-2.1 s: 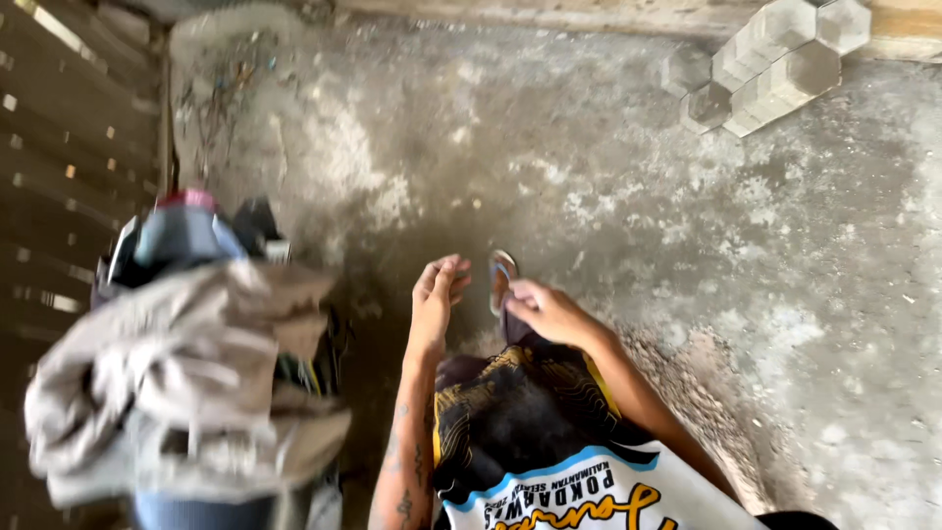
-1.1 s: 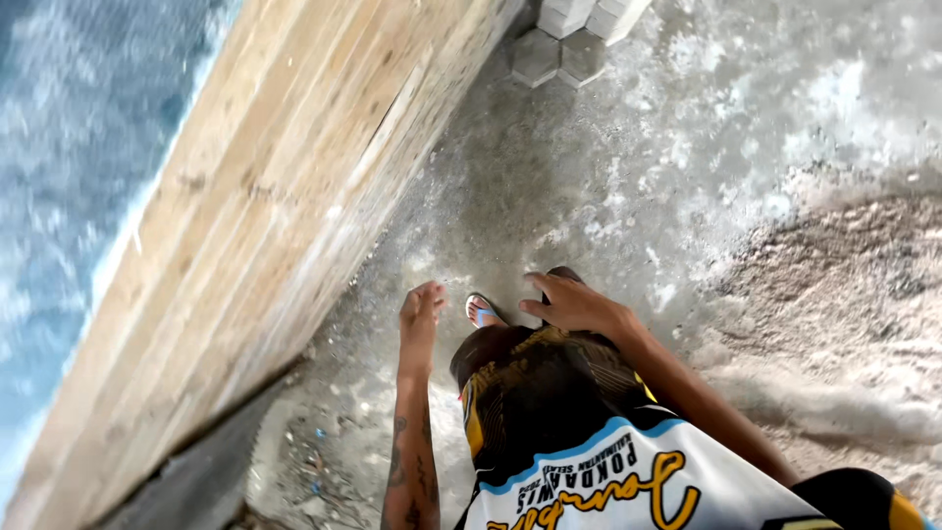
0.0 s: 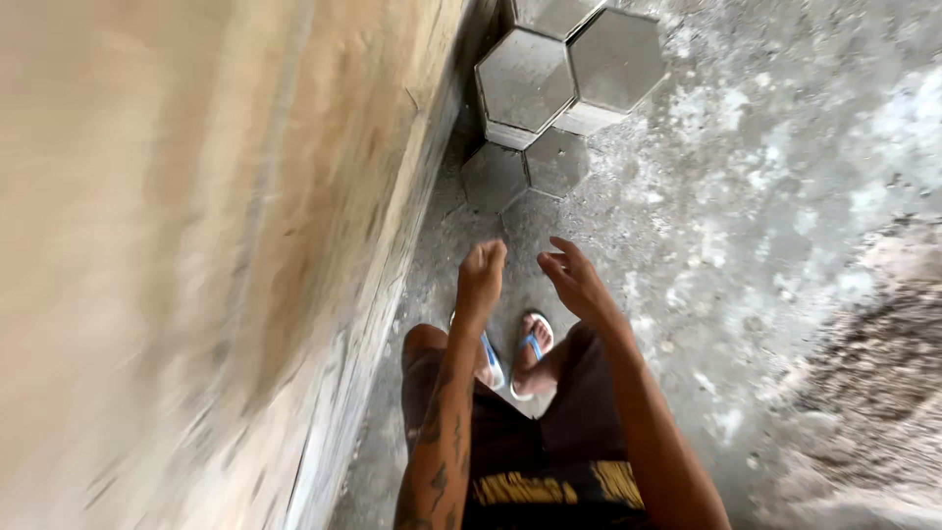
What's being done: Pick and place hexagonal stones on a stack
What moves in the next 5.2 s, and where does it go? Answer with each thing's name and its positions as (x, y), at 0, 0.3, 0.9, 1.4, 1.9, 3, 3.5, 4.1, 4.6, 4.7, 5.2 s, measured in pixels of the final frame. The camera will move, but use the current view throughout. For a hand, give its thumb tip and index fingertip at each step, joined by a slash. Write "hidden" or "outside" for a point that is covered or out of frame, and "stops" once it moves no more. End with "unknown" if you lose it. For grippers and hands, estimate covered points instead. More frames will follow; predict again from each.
dark gray hexagonal paving stone: (493, 177) (493, 177) (498, 185) (493, 215) (502, 214) (560, 490) outside outside outside outside outside
left hand: (504, 245)/(501, 250) (488, 177)/(486, 176) (482, 178)/(461, 170) (456, 215)/(458, 229) (469, 204)/(470, 236) (465, 459)/(490, 460) outside outside outside outside outside
right hand: (537, 255)/(550, 239) (510, 217)/(520, 217) (502, 215)/(518, 215) (518, 208)/(523, 212) (535, 214)/(525, 239) (645, 452)/(618, 445) outside outside outside outside outside

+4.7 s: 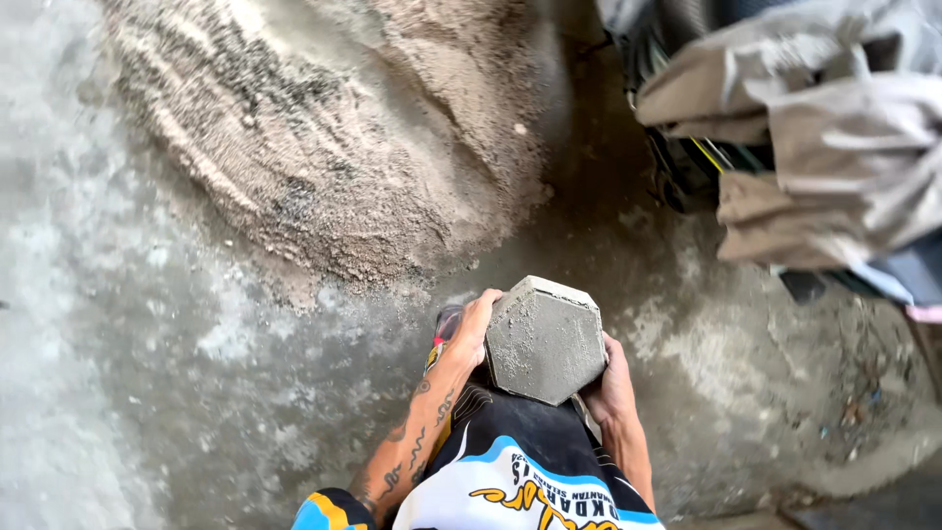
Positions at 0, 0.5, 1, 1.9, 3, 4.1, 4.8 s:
dark gray hexagonal paving stone: (543, 340) (538, 161) (388, 20) outside outside outside outside
left hand: (509, 294)/(511, 302) (479, 134)/(489, 153) (331, 26)/(356, 49) outside outside outside outside
right hand: (600, 333)/(584, 341) (576, 117)/(567, 139) outside outside outside outside outside

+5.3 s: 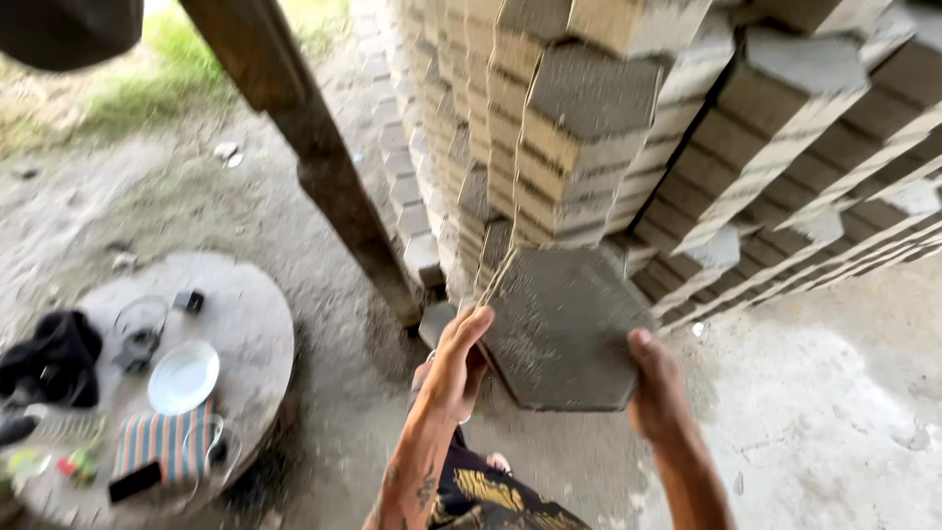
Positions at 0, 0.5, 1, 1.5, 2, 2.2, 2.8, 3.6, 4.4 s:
dark gray hexagonal paving stone: (564, 328) outside outside outside outside outside outside outside hidden
left hand: (490, 311)/(485, 300) outside outside outside outside outside outside outside outside
right hand: (640, 331)/(592, 330) outside outside outside outside outside outside (694, 55)/(657, 68) outside

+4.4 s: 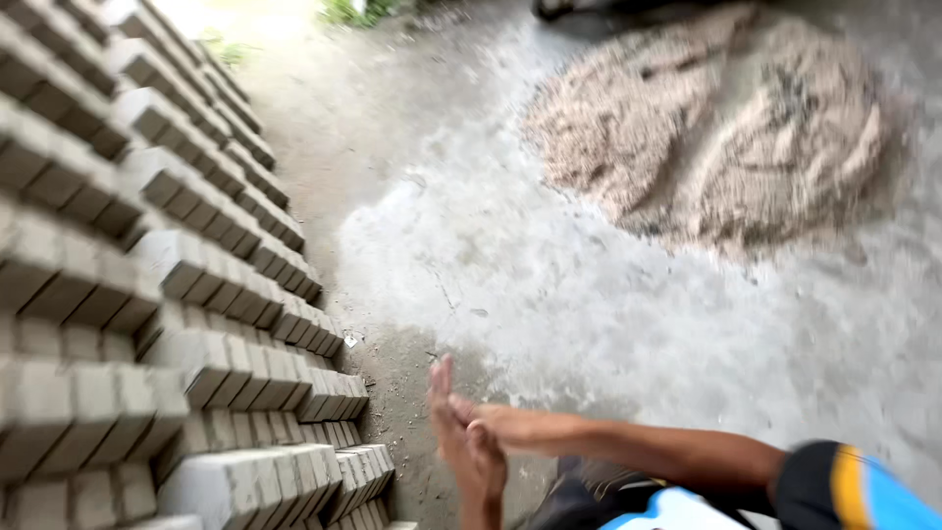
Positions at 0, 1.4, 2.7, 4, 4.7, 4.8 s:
left hand: (480, 429)/(454, 379) outside outside outside outside outside
right hand: (449, 409)/(434, 408) outside outside outside outside outside

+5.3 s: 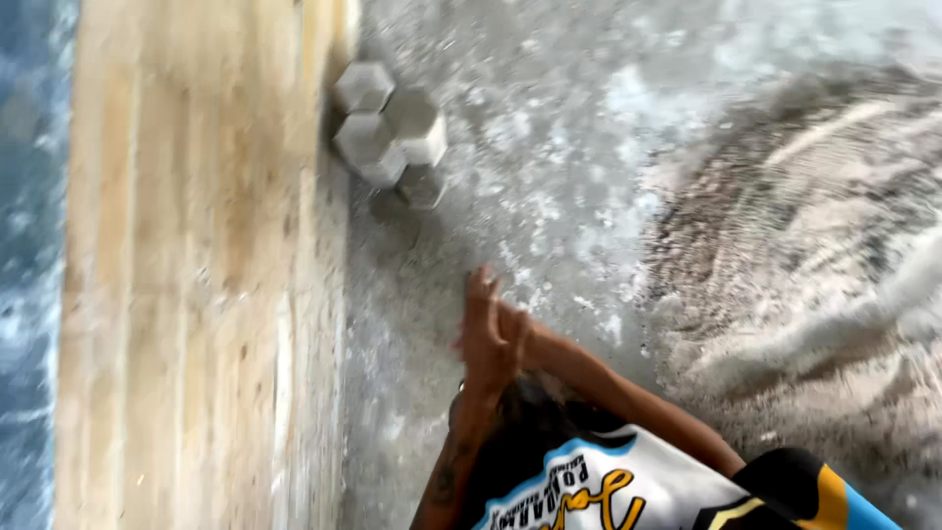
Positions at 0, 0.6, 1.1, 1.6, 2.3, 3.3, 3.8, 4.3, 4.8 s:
dark gray hexagonal paving stone: (421, 187) (421, 187) (421, 187) (423, 191) (422, 218) (428, 220) (424, 221) (400, 248) (330, 300)
left hand: (527, 314)/(499, 278) (391, 188)/(381, 177) (398, 200)/(405, 211) (414, 194)/(409, 205) (397, 210)/(401, 222) (409, 206)/(407, 224) (401, 212)/(401, 228) (366, 251)/(375, 255) (270, 329)/(317, 308)
right hand: (489, 304)/(465, 315) (378, 167)/(379, 184) (437, 199)/(452, 201) (433, 196)/(448, 182) (431, 212)/(442, 229) (444, 207)/(440, 220) (449, 211)/(448, 225) (403, 219)/(415, 215) (310, 259)/(332, 261)

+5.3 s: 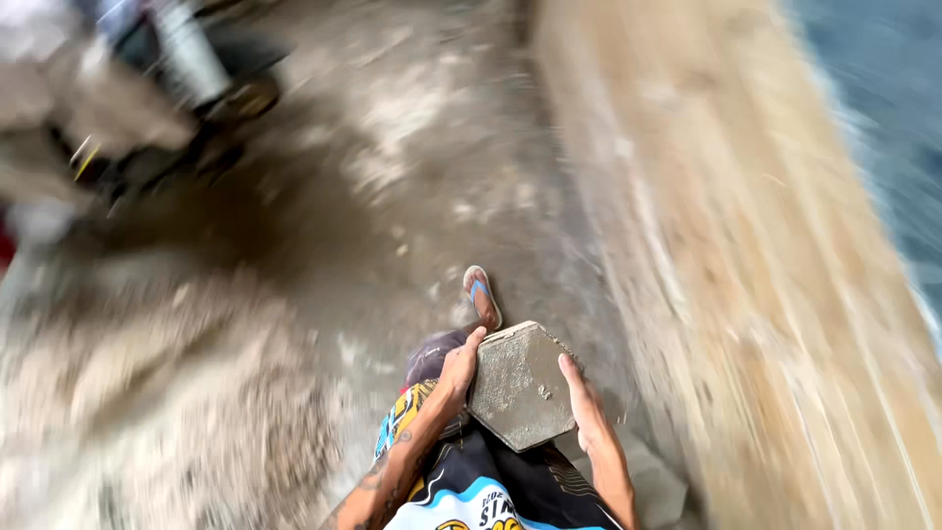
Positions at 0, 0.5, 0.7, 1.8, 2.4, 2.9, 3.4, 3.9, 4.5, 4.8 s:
dark gray hexagonal paving stone: (523, 384) (315, 435) (202, 479) outside outside outside outside outside outside outside
left hand: (482, 330)/(493, 351) (256, 457)/(295, 441) (152, 513)/(207, 489) outside outside outside outside outside outside outside
right hand: (562, 358)/(569, 355) (260, 415)/(314, 393) (125, 473)/(202, 433) outside outside outside outside outside outside outside

